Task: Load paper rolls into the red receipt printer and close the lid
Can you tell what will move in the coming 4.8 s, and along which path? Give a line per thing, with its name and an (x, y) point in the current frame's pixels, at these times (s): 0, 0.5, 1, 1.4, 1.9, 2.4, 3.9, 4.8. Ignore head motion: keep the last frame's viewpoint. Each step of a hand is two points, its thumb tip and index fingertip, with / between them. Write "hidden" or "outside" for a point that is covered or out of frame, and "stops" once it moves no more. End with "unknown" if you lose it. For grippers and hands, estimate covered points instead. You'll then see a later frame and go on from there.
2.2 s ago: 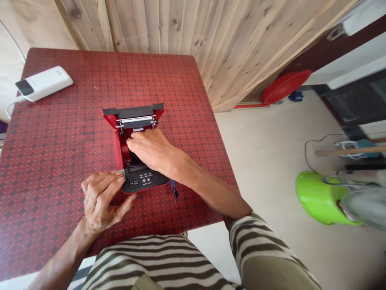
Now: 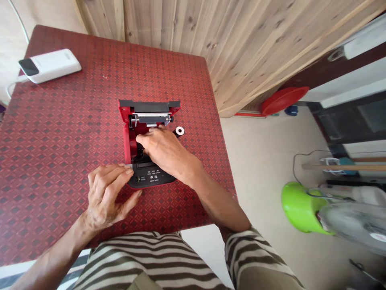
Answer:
dark paper roll with blue tail: (142, 151) (150, 148) (155, 154) hidden hidden hidden (146, 149) (188, 162)
left hand: (138, 188)/(133, 174) (135, 188)/(130, 173) (152, 177)/(133, 112) (149, 185)/(146, 156) (148, 182)/(148, 158) (136, 191)/(128, 179) (137, 186)/(131, 176) (137, 184)/(133, 173)
right hand: (143, 142)/(140, 147) (152, 170)/(143, 165) (163, 165)/(154, 167) (162, 170)/(156, 169) (187, 187)/(174, 177) unknown

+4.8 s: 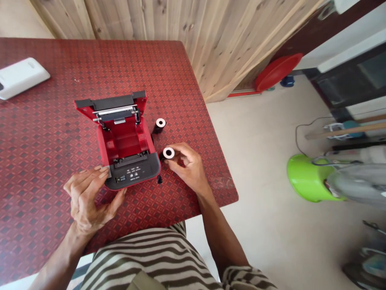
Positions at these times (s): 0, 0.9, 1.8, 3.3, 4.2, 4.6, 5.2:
black paper roll with white end: (159, 126) (172, 126) (123, 147) (123, 145) (125, 156) hidden hidden
left hand: (122, 186)/(109, 175) (124, 185)/(109, 172) (123, 187)/(105, 175) (97, 119)/(86, 87) (110, 160)/(109, 130) (129, 191)/(121, 158) (121, 191)/(107, 174)
right hand: (167, 160)/(166, 151) (166, 136)/(159, 121) (126, 137)/(124, 145) (124, 170)/(123, 169) (129, 170)/(123, 171) (133, 170)/(124, 170) (165, 135)/(162, 139)

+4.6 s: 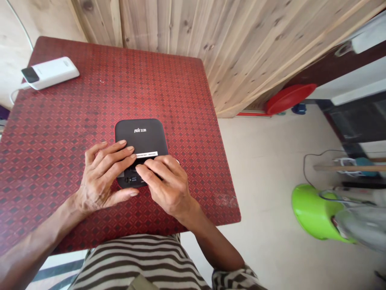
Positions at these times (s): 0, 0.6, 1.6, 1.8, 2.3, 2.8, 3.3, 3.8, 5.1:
black paper roll with white end: hidden hidden hidden (139, 149) (139, 149) (136, 150) (145, 144) (172, 132) (172, 133)
dark paper roll with blue tail: (175, 166) (175, 166) (175, 166) (175, 166) (175, 166) (175, 166) (175, 166) (175, 166) (136, 150)
left hand: (138, 192)/(136, 159) (129, 190)/(122, 172) (125, 182)/(124, 179) (126, 182)/(125, 174) (128, 184)/(124, 175) (132, 182)/(127, 172) stops
right hand: (146, 172)/(137, 171) (177, 143)/(173, 146) (175, 143)/(172, 146) (175, 143)/(171, 146) (147, 147)/(143, 145) (137, 138)/(133, 142) (148, 145)/(143, 137) (168, 139)/(170, 130) (137, 140)/(136, 146)

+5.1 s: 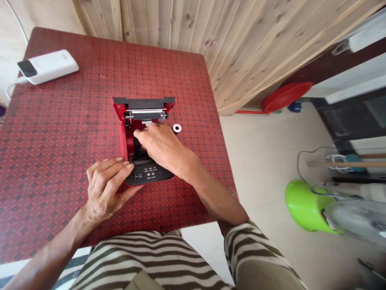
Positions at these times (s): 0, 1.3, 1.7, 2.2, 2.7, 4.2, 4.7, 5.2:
dark paper roll with blue tail: (141, 147) hidden hidden hidden hidden (143, 144) (191, 161) (179, 180)
left hand: (137, 181)/(132, 167) (146, 193)/(143, 149) (147, 192)/(145, 152) (143, 189)/(138, 157) (129, 181)/(126, 180) (138, 180)/(130, 164) (139, 180)/(132, 163) (139, 179)/(134, 163)
right hand: (141, 137)/(140, 143) (158, 168)/(148, 166) (165, 167)/(155, 153) (185, 152)/(181, 147) (178, 153)/(173, 154) (146, 141)/(140, 142) (183, 168)/(183, 159) (185, 140)/(185, 127)

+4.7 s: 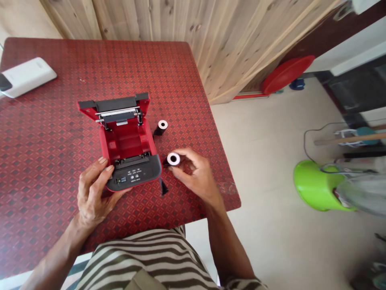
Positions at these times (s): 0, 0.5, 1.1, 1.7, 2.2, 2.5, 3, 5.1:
red receipt printer with black lid: (125, 147) (125, 147) (127, 146) (128, 148) (128, 146) (126, 148) (124, 152) (132, 155)
black paper roll with white end: (161, 127) (161, 127) (129, 147) (125, 149) (126, 148) (126, 149) (127, 150) hidden
dark paper roll with blue tail: (172, 160) (160, 181) stops
left hand: (127, 183)/(111, 169) (127, 183)/(112, 169) (126, 184)/(110, 168) (126, 185)/(111, 168) (124, 185)/(111, 169) (112, 177)/(82, 142) (99, 146)/(94, 101) (119, 191)/(108, 175)
right hand: (170, 166)/(169, 157) (171, 137)/(170, 124) (140, 148)/(130, 146) (127, 140)/(124, 146) (128, 165)/(125, 165) (133, 155)/(125, 160) (130, 169)/(127, 171) (208, 163)/(191, 146)

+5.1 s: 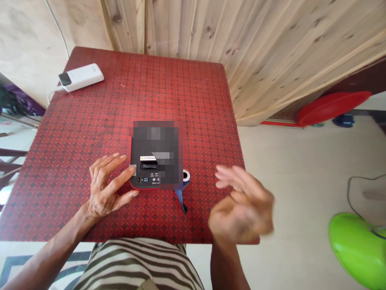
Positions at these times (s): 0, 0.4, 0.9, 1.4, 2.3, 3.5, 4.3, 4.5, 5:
red receipt printer with black lid: (155, 158) (157, 157) (154, 149) (153, 149) (152, 148) (154, 150) stops
black paper roll with white end: hidden (156, 157) (156, 157) (166, 151) (184, 139) stops
dark paper roll with blue tail: (184, 177) (184, 177) (184, 177) (184, 177) (184, 177) (149, 153) (154, 150) (155, 151) hidden
left hand: (138, 189)/(134, 170) (140, 186)/(134, 170) (145, 190)/(134, 165) (147, 185)/(135, 158) (148, 186)/(136, 157) (146, 185)/(136, 158) (142, 187)/(121, 128) (150, 145)/(135, 87) (152, 188)/(153, 157)
right hand: (237, 184)/(219, 162) (208, 154)/(196, 157) (160, 152)/(155, 150) unknown

